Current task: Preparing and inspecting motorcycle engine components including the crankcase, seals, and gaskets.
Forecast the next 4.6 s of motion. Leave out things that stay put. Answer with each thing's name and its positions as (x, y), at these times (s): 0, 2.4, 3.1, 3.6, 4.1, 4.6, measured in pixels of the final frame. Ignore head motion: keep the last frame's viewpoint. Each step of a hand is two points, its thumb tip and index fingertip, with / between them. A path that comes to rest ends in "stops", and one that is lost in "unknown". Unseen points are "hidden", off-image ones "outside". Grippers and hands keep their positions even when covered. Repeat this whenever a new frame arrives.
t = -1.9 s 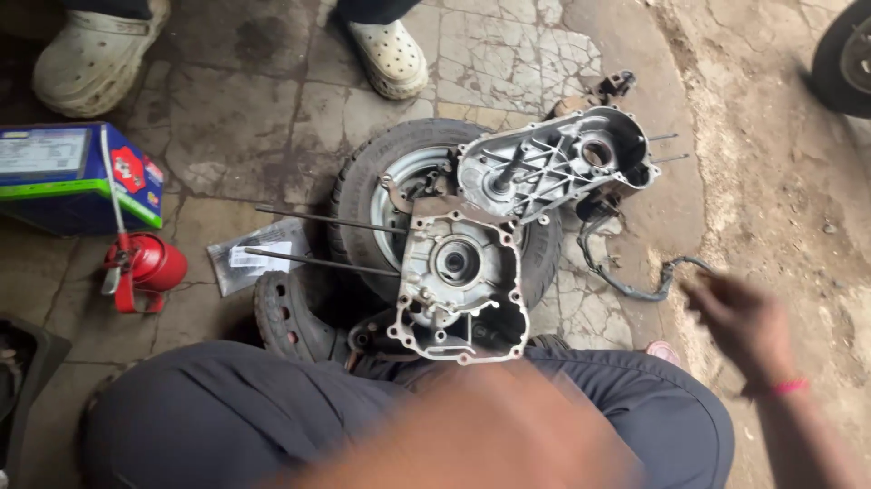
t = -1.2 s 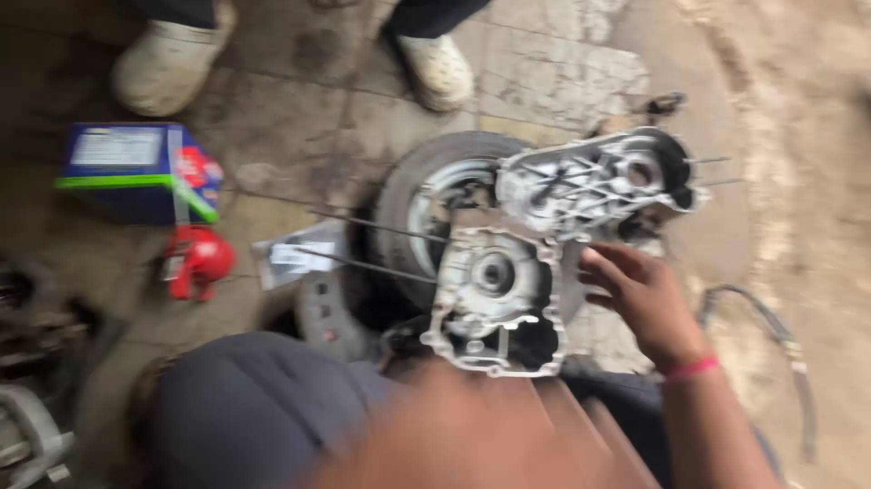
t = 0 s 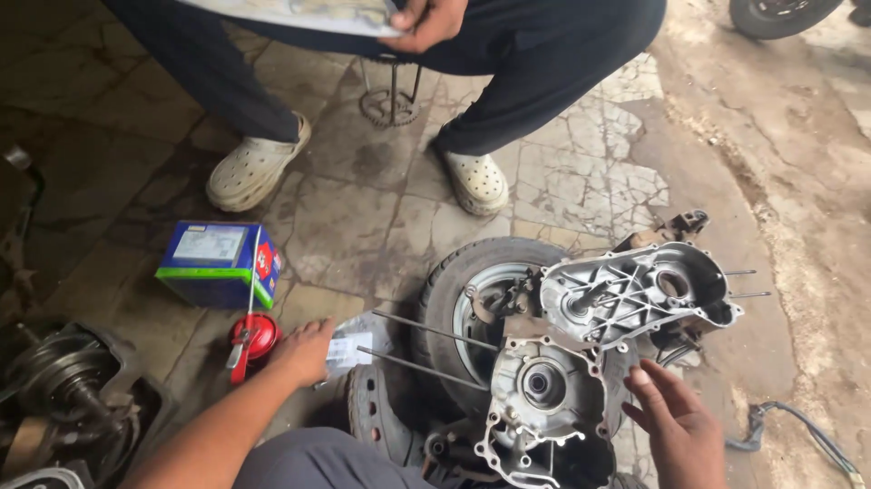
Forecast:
silver crankcase half with two long studs: (547, 405) (547, 405) (547, 405) (547, 405) (519, 390) (508, 404)
left hand: (321, 367)/(327, 319) (470, 309)/(429, 223) (497, 196)/(454, 164) (504, 343)/(471, 283) (503, 334)/(470, 313) (513, 347)/(491, 321)
right hand: (643, 381)/(643, 365) outside (570, 359)/(593, 327) (577, 362)/(572, 357) (531, 383)/(541, 376) (546, 387)/(553, 415)

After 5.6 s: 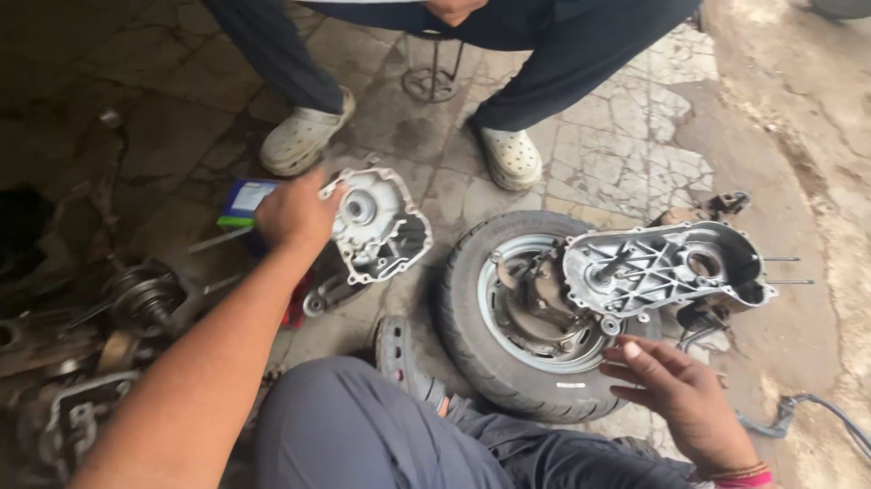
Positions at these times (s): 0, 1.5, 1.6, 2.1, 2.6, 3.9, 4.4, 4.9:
red oil can: (295, 307) (295, 307) (295, 307) (268, 297) (126, 210) outside hidden hidden
left hand: (348, 188)/(326, 180) (250, 269)/(260, 276) (254, 273)/(270, 282) (245, 274)/(247, 267) (114, 202)/(122, 179) (490, 289)/(470, 243) (493, 304)/(471, 251) (321, 283)/(289, 222)
right hand: (640, 349)/(620, 341) (686, 343)/(673, 340) (688, 343)/(674, 342) (680, 339)/(665, 339) (641, 327)/(649, 302) outside unknown

